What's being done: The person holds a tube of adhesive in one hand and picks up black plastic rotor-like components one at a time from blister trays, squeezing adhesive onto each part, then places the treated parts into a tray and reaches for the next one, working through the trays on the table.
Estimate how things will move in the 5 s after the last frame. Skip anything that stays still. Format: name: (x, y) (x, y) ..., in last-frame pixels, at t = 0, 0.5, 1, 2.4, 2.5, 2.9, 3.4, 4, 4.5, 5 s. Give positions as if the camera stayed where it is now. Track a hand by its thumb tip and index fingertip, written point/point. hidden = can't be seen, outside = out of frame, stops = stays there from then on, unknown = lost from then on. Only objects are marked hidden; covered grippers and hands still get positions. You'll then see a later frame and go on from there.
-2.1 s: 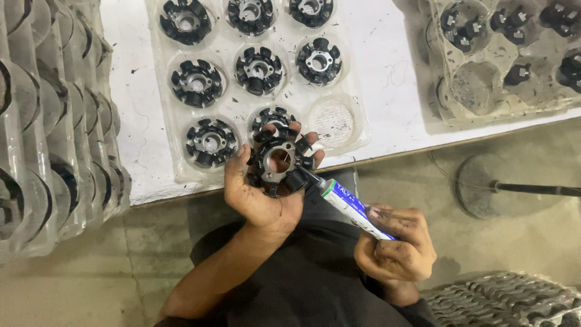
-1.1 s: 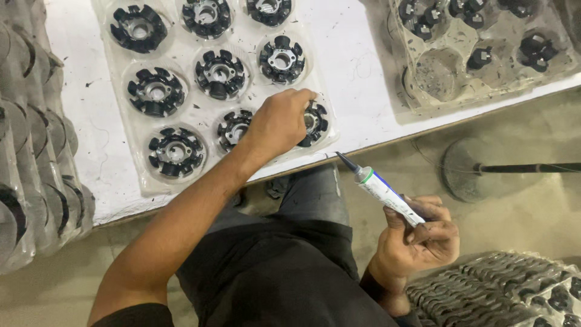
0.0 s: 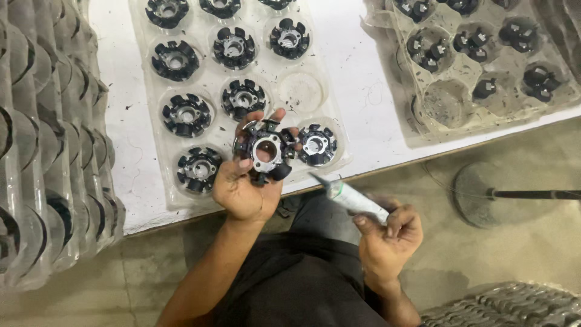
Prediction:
blue and white adhesive tube: (354, 201) (336, 227) (337, 226) (337, 220) (337, 219) (340, 220) (378, 208) (396, 197) (362, 197) (322, 219)
black rotor with metal hub: (266, 151) (271, 185) (275, 187) (270, 181) (269, 181) (271, 181) (283, 89) (297, 89) stops
black rotor with metal hub: (174, 61) (174, 61) (174, 61) (174, 61) (174, 61) (174, 61) (174, 61) (177, 61) (209, 83) (209, 166)
left hand: (240, 159)/(263, 116) (262, 196)/(278, 163) (269, 192)/(282, 161) (231, 171)/(265, 151) (231, 171)/(265, 151) (233, 167)/(267, 151) (259, 65)/(281, 65) (201, 51)/(178, 53) (213, 88)/(208, 96) (188, 169)/(208, 123)
right hand: (363, 216)/(391, 227) (357, 233)/(375, 259) (355, 237)/(375, 264) (356, 234)/(375, 262) (356, 233)/(374, 261) (358, 227)/(379, 258) (383, 218)/(408, 249) (407, 211)/(425, 225) (367, 213)/(393, 223) (342, 223)/(360, 250)

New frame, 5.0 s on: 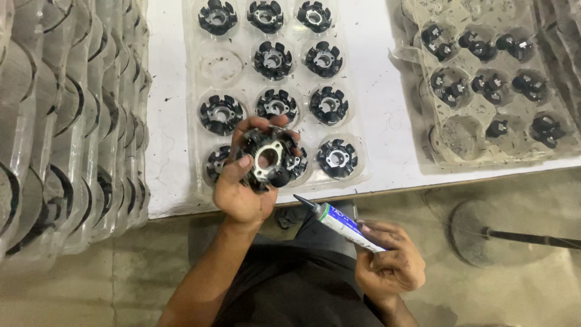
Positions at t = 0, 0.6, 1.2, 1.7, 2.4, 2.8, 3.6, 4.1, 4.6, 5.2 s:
blue and white adhesive tube: (345, 226) (350, 234) (349, 234) (349, 234) (350, 229) (347, 231) (367, 237) (375, 231) (371, 220) (357, 204)
black rotor with metal hub: (268, 159) (287, 186) (291, 187) (288, 183) (284, 186) (281, 188) (201, 68) (225, 59) (218, 63) (218, 63)
black rotor with metal hub: (217, 16) (217, 16) (217, 16) (217, 16) (217, 16) (217, 16) (217, 16) (217, 16) (217, 13) (249, 97)
left hand: (244, 160)/(264, 122) (289, 206)/(301, 173) (286, 191)/(305, 165) (284, 186)/(302, 165) (249, 171)/(285, 153) (251, 173)/(284, 158) (161, 42)/(187, 43) (216, 30)/(216, 28) (239, 15)/(215, 8) (212, 114)/(240, 68)
right hand: (363, 232)/(380, 260) (368, 242)/(382, 269) (369, 241)/(387, 272) (368, 243)/(386, 273) (371, 239)/(389, 268) (365, 242)/(384, 272) (373, 245)/(402, 272) (376, 236)/(402, 256) (374, 224)/(395, 244) (367, 216)/(382, 224)

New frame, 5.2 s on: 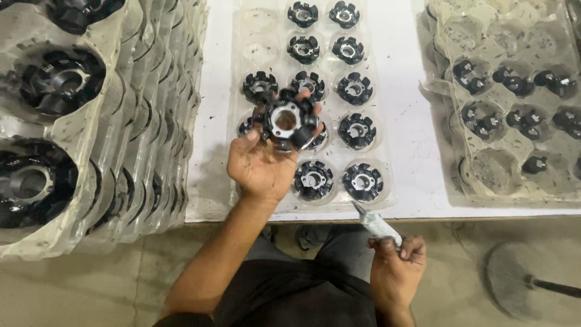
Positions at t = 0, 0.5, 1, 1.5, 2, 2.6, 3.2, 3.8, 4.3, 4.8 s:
blue and white adhesive tube: (380, 228) (368, 247) (356, 253) (359, 251) (358, 250) (356, 243) (358, 245) (373, 241) (357, 241) (360, 236)
black rotor with metal hub: (287, 120) (308, 189) (310, 207) (313, 207) (310, 198) (296, 195) (304, 200) (293, 170) (276, 100) (263, 48)
left hand: (254, 132)/(281, 95) (290, 195)/(312, 170) (302, 222)/(321, 195) (307, 213)/(327, 191) (303, 205)/(322, 185) (263, 188)/(287, 166) (276, 188)/(301, 176) (269, 149)/(294, 146) unknown
right hand: (390, 240)/(405, 251) (374, 256)/(405, 272) (376, 262)/(391, 289) (383, 261)/(394, 294) (378, 260)/(391, 292) (373, 254)/(387, 282) (379, 262)/(391, 287) (379, 250)/(403, 274) (366, 252)/(389, 269) (367, 247)/(390, 263)

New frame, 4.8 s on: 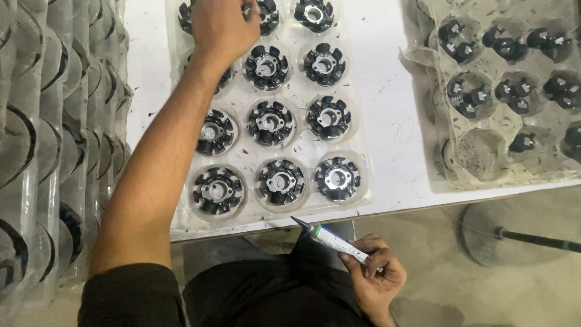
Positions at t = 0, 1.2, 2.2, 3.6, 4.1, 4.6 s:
blue and white adhesive tube: (336, 243) (349, 262) (329, 284) (333, 275) (331, 274) (370, 275)
black rotor with metal hub: (266, 67) (192, 204) (262, 254) (265, 230) (264, 228) (244, 53)
right hand: (344, 255)/(369, 272) (354, 280)/(382, 286) (350, 298)/outside (353, 294)/(369, 325) (351, 287)/(367, 322) (377, 286)/(402, 319)

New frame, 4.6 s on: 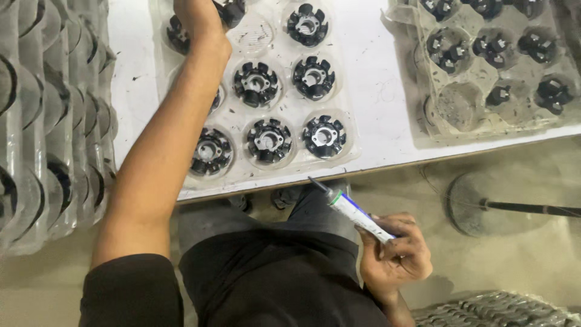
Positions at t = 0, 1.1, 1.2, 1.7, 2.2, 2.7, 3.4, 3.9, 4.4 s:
blue and white adhesive tube: (357, 214) (402, 199) (397, 198) (344, 213) (349, 209) (333, 216) (330, 218) (333, 216) (336, 212)
black rotor with metal hub: (225, 9) (246, 28) stops
black rotor with metal hub: hidden (309, 22) (337, 52) (267, 139) (269, 147) (274, 170) (235, 174) (238, 172) (254, 171)
left hand: outside (313, 50)/(282, 49) (317, 108)/(282, 43) (217, 122)/(254, 110) (238, 157)/(255, 106) (251, 181)/(277, 149) (259, 168)/(277, 145) (227, 159)/(252, 131) (237, 156)/(270, 138)
right hand: (364, 223)/(387, 250) (408, 212)/(422, 226) (401, 212)/(418, 225) (358, 222)/(385, 243) (360, 216)/(384, 251) (352, 223)/(368, 254) (352, 231)/(366, 257) (347, 222)/(369, 255) (354, 221)/(368, 252)

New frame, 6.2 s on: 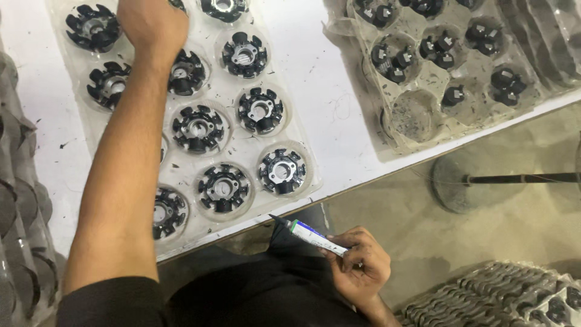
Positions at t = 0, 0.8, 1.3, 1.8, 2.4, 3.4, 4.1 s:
blue and white adhesive tube: (314, 237) (305, 260) (355, 239) (331, 222) (315, 243) (306, 273) (308, 275)
black rotor with metal hub: (168, 5) (154, 25) (154, 25) (154, 25) (154, 25) hidden hidden
black rotor with metal hub: (243, 55) (245, 53) (261, 133) (281, 252) (226, 205) (234, 256) (224, 244)
left hand: (169, 1)/outside (262, 72)/(245, 63) (267, 153)/(251, 149) (288, 296)/(247, 209) (195, 219)/(218, 169) (230, 268)/(245, 232) (200, 257)/(219, 216)
right hand: (326, 244)/(349, 264) (315, 265)/(340, 287) (361, 254)/(383, 265) (343, 237)/(358, 243) (322, 257)/(346, 273) (324, 282)/(340, 310) (326, 289)/(341, 313)

